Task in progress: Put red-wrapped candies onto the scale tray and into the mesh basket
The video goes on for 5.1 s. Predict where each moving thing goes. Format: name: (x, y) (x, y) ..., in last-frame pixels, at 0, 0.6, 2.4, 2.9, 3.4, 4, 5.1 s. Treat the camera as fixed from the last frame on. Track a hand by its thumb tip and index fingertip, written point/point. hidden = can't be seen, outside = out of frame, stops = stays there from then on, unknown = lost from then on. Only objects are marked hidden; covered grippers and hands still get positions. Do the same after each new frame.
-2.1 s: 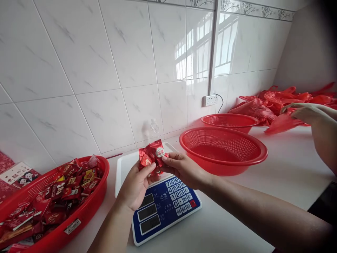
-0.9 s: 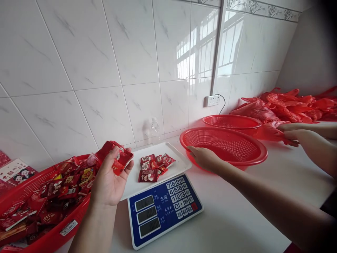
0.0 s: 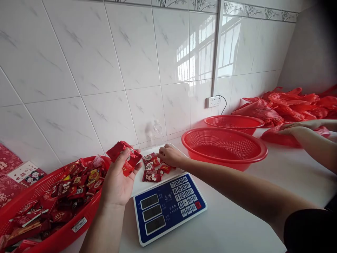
red and white wrapped candy: (161, 157) hidden (235, 143) (235, 143) (235, 143) hidden hidden
bunch of dark red candies: (151, 169) (151, 169) (151, 169) (151, 169) (151, 169) (151, 169) (145, 160)
left hand: (130, 147)/(129, 148) (132, 149)/(131, 150) (129, 148)/(129, 149) (136, 149)/(134, 150) (134, 150)/(132, 151) (126, 148)/(127, 148) (127, 148)/(129, 148)
right hand: (155, 153)/(159, 155) (189, 138)/(189, 140) (178, 146)/(173, 142) (188, 155)/(184, 150) unknown

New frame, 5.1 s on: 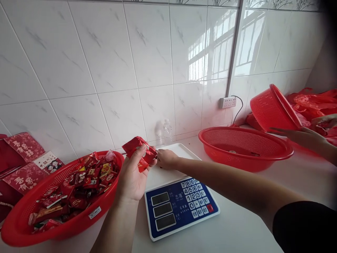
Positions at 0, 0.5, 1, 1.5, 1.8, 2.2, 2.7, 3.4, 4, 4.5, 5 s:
handful of red-wrapped candies: (140, 152) (140, 152) (144, 153) (146, 153) (149, 155) (154, 155) (152, 157) (165, 158) (179, 150) (177, 161) (178, 157)
bunch of dark red candies: (157, 157) (185, 134) (206, 141) (233, 150) (233, 150) (233, 150) (233, 150) (233, 150) hidden hidden hidden
small orange-red candy: (168, 160) (168, 160) (168, 160) (188, 157) hidden hidden hidden hidden hidden hidden hidden
small orange-red candy: hidden hidden hidden hidden hidden hidden hidden (163, 178) (163, 181) (159, 170) (163, 170)
left hand: (145, 144)/(145, 145) (146, 145)/(146, 146) (149, 146)/(150, 146) (150, 146)/(150, 146) (155, 149)/(153, 148) (162, 154)/(160, 151) (160, 155)/(156, 154) (162, 155)/(162, 152) (165, 175)/(167, 177) (157, 167)/(159, 167) (164, 159)/(163, 156)
right hand: (150, 162)/(154, 159) (177, 132)/(181, 131) (196, 140)/(196, 141) (188, 156)/(182, 156) (214, 142)/(214, 142) (201, 149)/(202, 150) (169, 154)/(165, 151) (170, 153)/(170, 155) (177, 143)/(177, 146) (175, 153)/(173, 157) (175, 148)/(173, 150)

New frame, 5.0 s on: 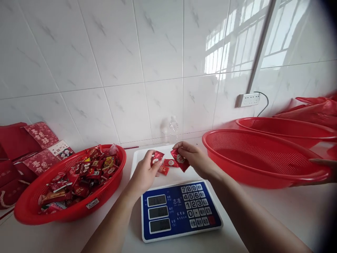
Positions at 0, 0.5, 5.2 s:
left hand: (164, 160)/(163, 156) (151, 148)/(154, 142) (111, 174)/(107, 182)
right hand: (177, 149)/(175, 151) (171, 149)/(173, 157) unknown

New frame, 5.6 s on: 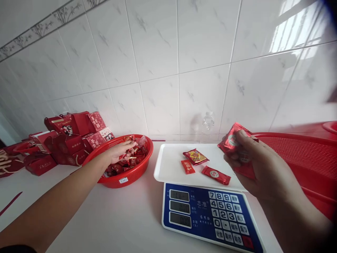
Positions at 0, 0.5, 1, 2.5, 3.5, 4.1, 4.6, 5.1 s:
handful of red-wrapped candies: (237, 146) (253, 140) (264, 137) (229, 145) (233, 140) (240, 137) (238, 138) (244, 137)
long red candy with round label: (216, 175) (216, 175) (224, 176) (210, 162) stops
red candy with white label: hidden (198, 160) hidden (194, 170) stops
dark red wrapped candy: hidden hidden hidden hidden (174, 153) (183, 158) stops
left hand: (139, 143)/(138, 146) (204, 154)/(199, 153) (233, 183)/(223, 164) (136, 172)/(135, 170) (177, 151)/(176, 150) (187, 139)/(182, 144) (193, 148)/(188, 150) (220, 175)/(214, 172)
right hand: (233, 130)/(237, 145) (257, 122)/(258, 140) (269, 119)/(267, 138) (226, 134)/(227, 144) (234, 131)/(231, 142) (244, 128)/(237, 138) (241, 129)/(235, 139) (247, 127)/(242, 138)

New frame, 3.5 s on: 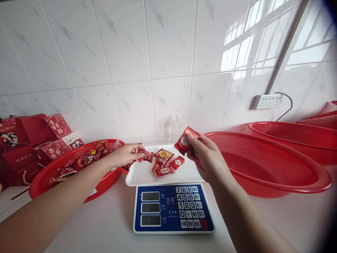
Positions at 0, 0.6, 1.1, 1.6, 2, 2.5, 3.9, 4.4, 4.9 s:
handful of red-wrapped candies: (187, 141) (191, 139) (191, 139) (194, 138) (178, 152) hidden hidden (164, 148) (124, 142)
dark red wrapped candy: (146, 156) (154, 161) stops
left hand: (148, 154)/(148, 153) (158, 142)/(155, 146) (163, 149)/(159, 152) (183, 171)/(180, 169) (169, 155)/(171, 142) (151, 175)/(160, 166) unknown
right hand: (187, 134)/(187, 143) (193, 131)/(191, 139) (191, 132)/(189, 140) (195, 130)/(193, 139) (175, 146)/(173, 147) (181, 140)/(180, 142) (195, 131)/(173, 136) (175, 145)/(169, 135) (170, 173)/(164, 166)

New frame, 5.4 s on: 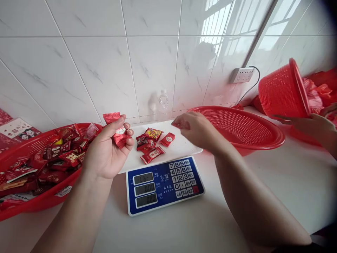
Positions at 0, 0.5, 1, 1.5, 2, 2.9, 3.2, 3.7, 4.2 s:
handful of red-wrapped candies: (117, 129) (126, 132) (128, 133) (127, 132) (124, 131) (121, 131) (115, 129) (107, 129) (110, 131)
long red candy with round label: (167, 139) (167, 139) (168, 140) (190, 117) hidden hidden hidden hidden hidden
yellow and red candy packet: (153, 134) (153, 134) (153, 134) (153, 134) (153, 134) (153, 134) (153, 134) (154, 129) (155, 124)
red candy with white label: (153, 155) (153, 155) (153, 155) (153, 155) (157, 152) (203, 118) (242, 136) stops
dark red wrapped candy: (144, 142) (144, 142) (144, 142) (144, 142) (144, 142) (144, 142) (144, 142) (140, 141) (153, 126)
left hand: (124, 121)/(125, 116) (130, 123)/(132, 121) (134, 126)/(134, 123) (133, 125)/(133, 122) (129, 123)/(131, 121) (125, 123)/(128, 119) (120, 120)/(122, 116) (115, 118)/(115, 113) (115, 119)/(117, 113)
right hand: (184, 130)/(174, 126) (185, 125)/(180, 117) (167, 144)/(165, 140) (185, 121)/(182, 112) (157, 152)/(154, 150) (200, 117)/(198, 112) (165, 131)/(164, 121) (136, 148)/(139, 136) (156, 128)/(151, 122)

